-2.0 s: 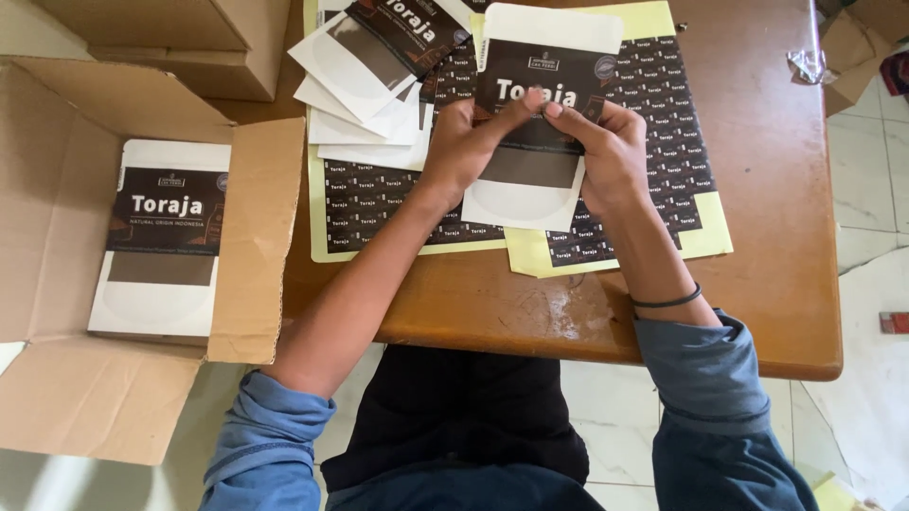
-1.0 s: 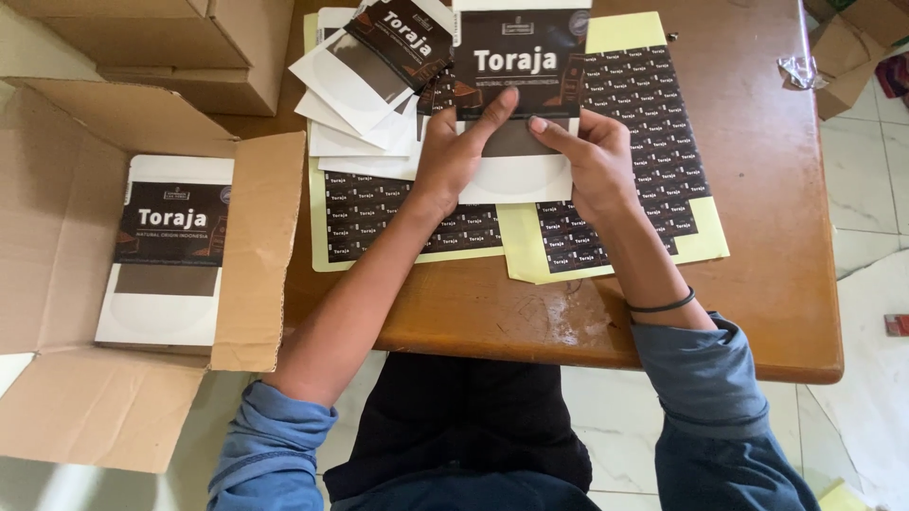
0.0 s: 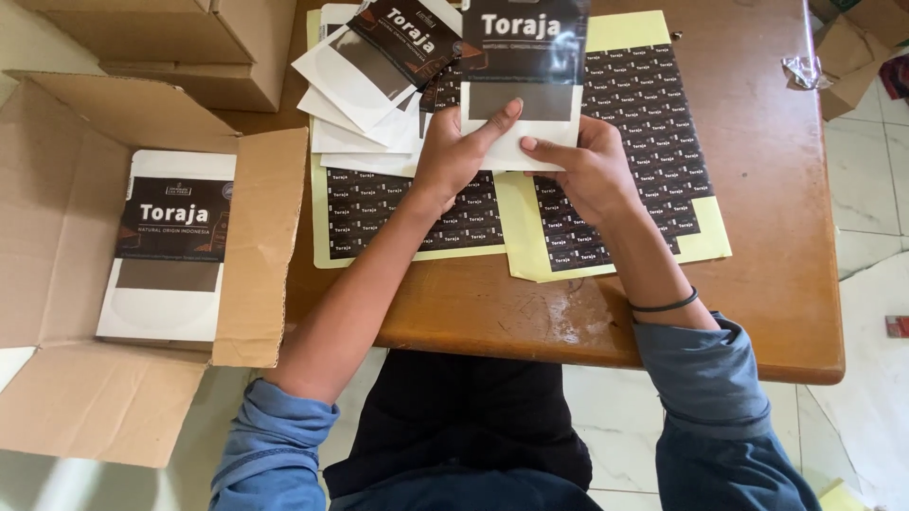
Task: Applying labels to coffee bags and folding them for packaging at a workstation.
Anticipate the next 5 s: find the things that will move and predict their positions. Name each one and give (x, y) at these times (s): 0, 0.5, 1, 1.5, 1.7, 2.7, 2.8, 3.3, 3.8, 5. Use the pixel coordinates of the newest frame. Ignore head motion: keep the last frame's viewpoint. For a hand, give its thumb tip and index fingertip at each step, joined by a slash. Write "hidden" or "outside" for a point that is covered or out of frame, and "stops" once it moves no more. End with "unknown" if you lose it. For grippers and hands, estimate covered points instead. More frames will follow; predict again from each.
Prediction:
white coffee pouch with dark Toraja label: (521, 61) (524, 48) (525, 53) (519, 54) (520, 56) (512, 38) (501, 58) (513, 63) (524, 81) (519, 89)
left hand: (504, 114)/(496, 123) (526, 130)/(509, 121) (523, 157)/(509, 133) (515, 160)/(504, 149) (514, 152)/(508, 145) (506, 123)/(500, 117) (519, 132)/(508, 115) (493, 116)/(469, 127) (509, 128)/(462, 162) (510, 129)/(503, 122)
right hand: (517, 138)/(523, 123) (524, 146)/(527, 121) (534, 147)/(530, 122) (521, 151)/(527, 125) (517, 148)/(526, 126) (543, 113)/(533, 111) (529, 128)/(530, 123) (554, 112)/(548, 132) (536, 133)/(532, 117) (540, 126)/(536, 124)

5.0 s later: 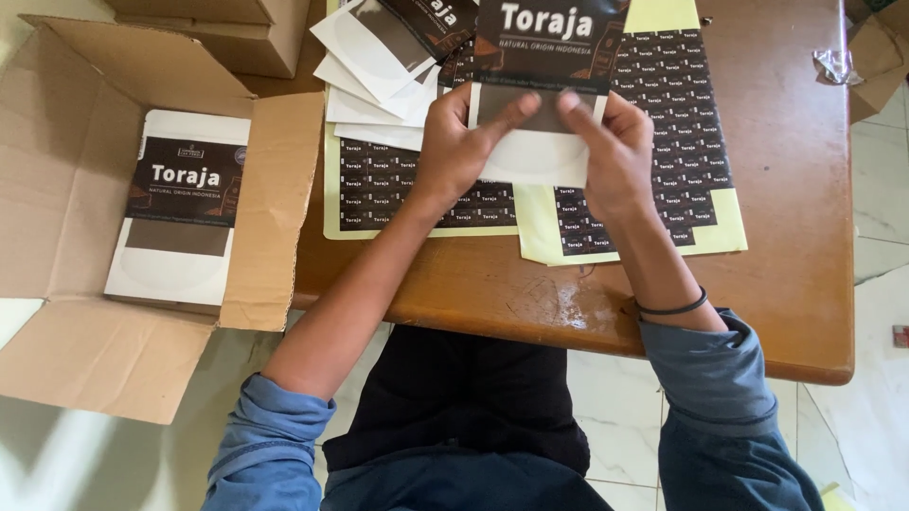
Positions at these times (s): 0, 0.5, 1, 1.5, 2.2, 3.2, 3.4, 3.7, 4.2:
white coffee pouch with dark Toraja label: (544, 62) (551, 68) (553, 109) (540, 125) (536, 157) (532, 181) (526, 175) (521, 170) (524, 163)
left hand: (532, 103)/(524, 97) (534, 109)/(534, 103) (549, 138)/(541, 111) (539, 126)/(530, 105) (534, 125)/(478, 90) (527, 96)/(518, 123) (515, 87)/(470, 126) (491, 64)/(506, 111) (489, 44)/(501, 88)
right hand: (563, 102)/(559, 100) (563, 111)/(559, 97) (569, 105)/(567, 92) (554, 115)/(556, 98) (555, 110)/(564, 104) (557, 108)/(557, 108) (579, 90)/(571, 115) (594, 80)/(584, 117) (537, 139)/(515, 128)

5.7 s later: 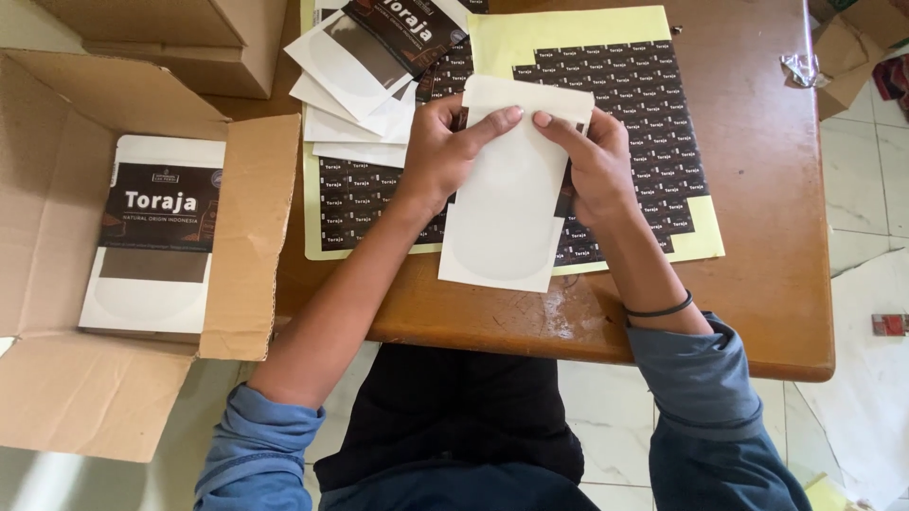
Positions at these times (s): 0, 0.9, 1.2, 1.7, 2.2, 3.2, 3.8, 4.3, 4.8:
left hand: (518, 112)/(513, 119) (518, 126)/(490, 100) (516, 119)/(497, 93) (508, 117)/(478, 96) (508, 114)/(491, 84) (478, 78)/(440, 130) (477, 76)/(437, 129) (485, 85)/(490, 70) (468, 86)/(462, 61)
right hand: (537, 118)/(534, 108) (532, 129)/(542, 99) (540, 125)/(560, 98) (546, 119)/(560, 96) (548, 118)/(559, 95) (582, 89)/(597, 155) (588, 90)/(604, 158) (553, 106)/(576, 138) (561, 100)/(574, 126)

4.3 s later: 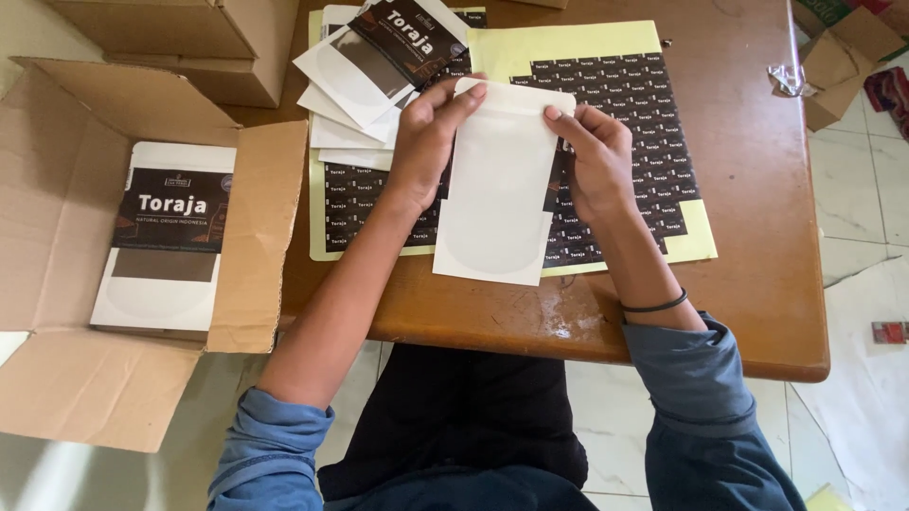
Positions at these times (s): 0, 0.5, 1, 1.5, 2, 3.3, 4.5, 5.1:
white coffee pouch with dark Toraja label: (501, 183) (505, 173) (504, 173) (508, 172) (504, 176) (507, 192) (507, 89) (531, 60)
left hand: (482, 91)/(488, 77) (467, 93)/(461, 69) (477, 98)/(465, 70) (484, 99)/(464, 73) (488, 103)/(468, 81) (515, 122)/(499, 92) (502, 112)/(488, 89) (517, 145)/(505, 128)
right hand: (548, 111)/(570, 141) (556, 105)/(568, 129) (556, 105)/(554, 125) (556, 104)/(560, 119) (550, 108)/(556, 125) (534, 125)/(537, 127) (513, 193)/(518, 171) (517, 145)/(523, 131)

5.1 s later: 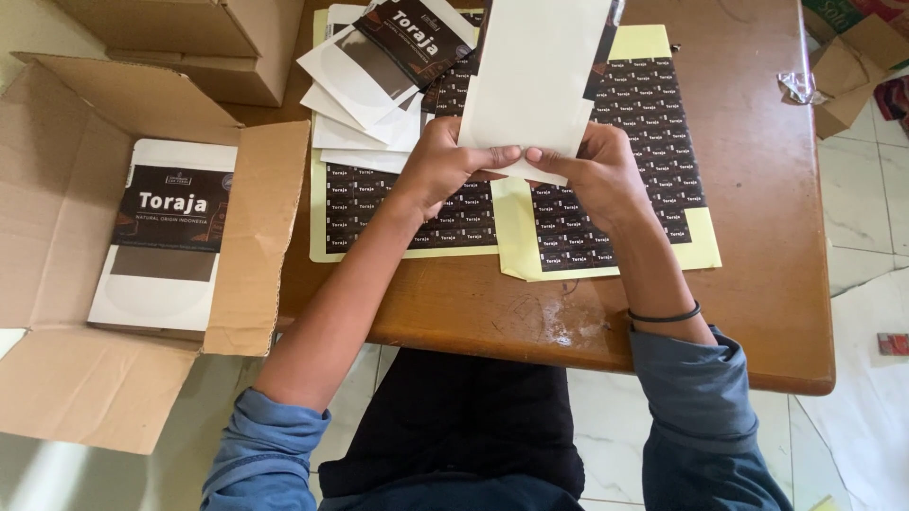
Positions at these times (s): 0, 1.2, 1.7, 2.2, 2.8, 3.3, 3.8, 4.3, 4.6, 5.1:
white coffee pouch with dark Toraja label: (537, 65) (503, 54) (519, 61) (522, 73) (527, 91) (529, 109) (528, 124) (509, 157) (523, 163) (522, 126)
left hand: (521, 152)/(509, 133) (516, 136)/(502, 116) (533, 151)/(522, 127) (532, 137)/(519, 128) (527, 135)/(518, 130) (530, 138)/(520, 134) (529, 136)/(518, 136) (494, 107)/(487, 102) (526, 120)/(513, 122) (525, 117)/(510, 131)
right hand: (521, 152)/(527, 137) (528, 144)/(535, 126) (529, 136)/(542, 122) (529, 136)/(536, 124) (534, 136)/(542, 125) (525, 132)/(538, 122) (525, 138)/(540, 132) (525, 148)/(530, 151) (525, 124)/(536, 125) (519, 137)/(535, 137)

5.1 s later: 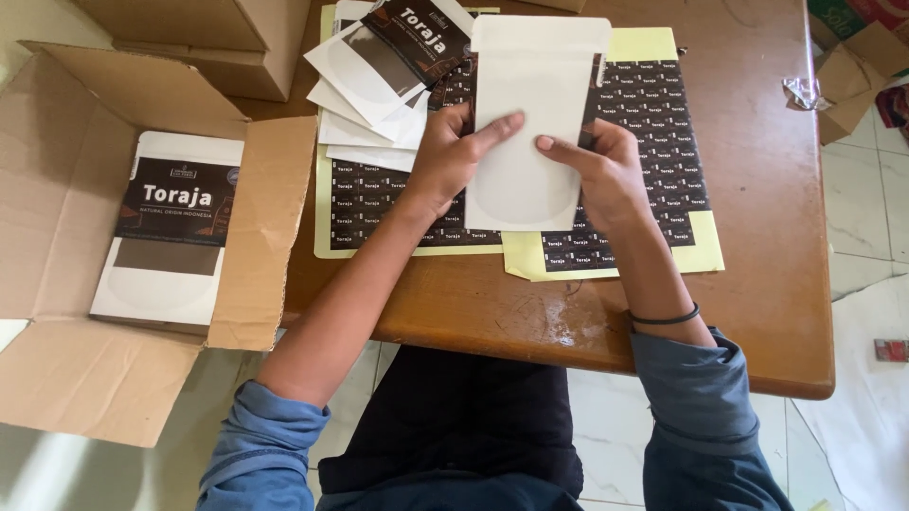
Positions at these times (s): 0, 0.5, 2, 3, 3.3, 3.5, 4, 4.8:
white coffee pouch with dark Toraja label: (530, 125) (503, 95) (530, 48) (529, 38) (535, 42) (538, 45) (542, 51) (537, 43)
left hand: (534, 116)/(518, 129) (482, 80)/(460, 127) (539, 145)/(528, 136) (541, 129)/(520, 116) (535, 132)/(521, 118) (537, 130)/(524, 122) (543, 140)/(529, 130) (542, 131)/(521, 124)
right hand: (527, 136)/(543, 137) (524, 163)/(521, 141) (540, 143)/(553, 114) (535, 138)/(537, 135) (531, 138)/(527, 132) (525, 142)/(531, 147) (519, 145)/(530, 140) (535, 138)/(541, 130)

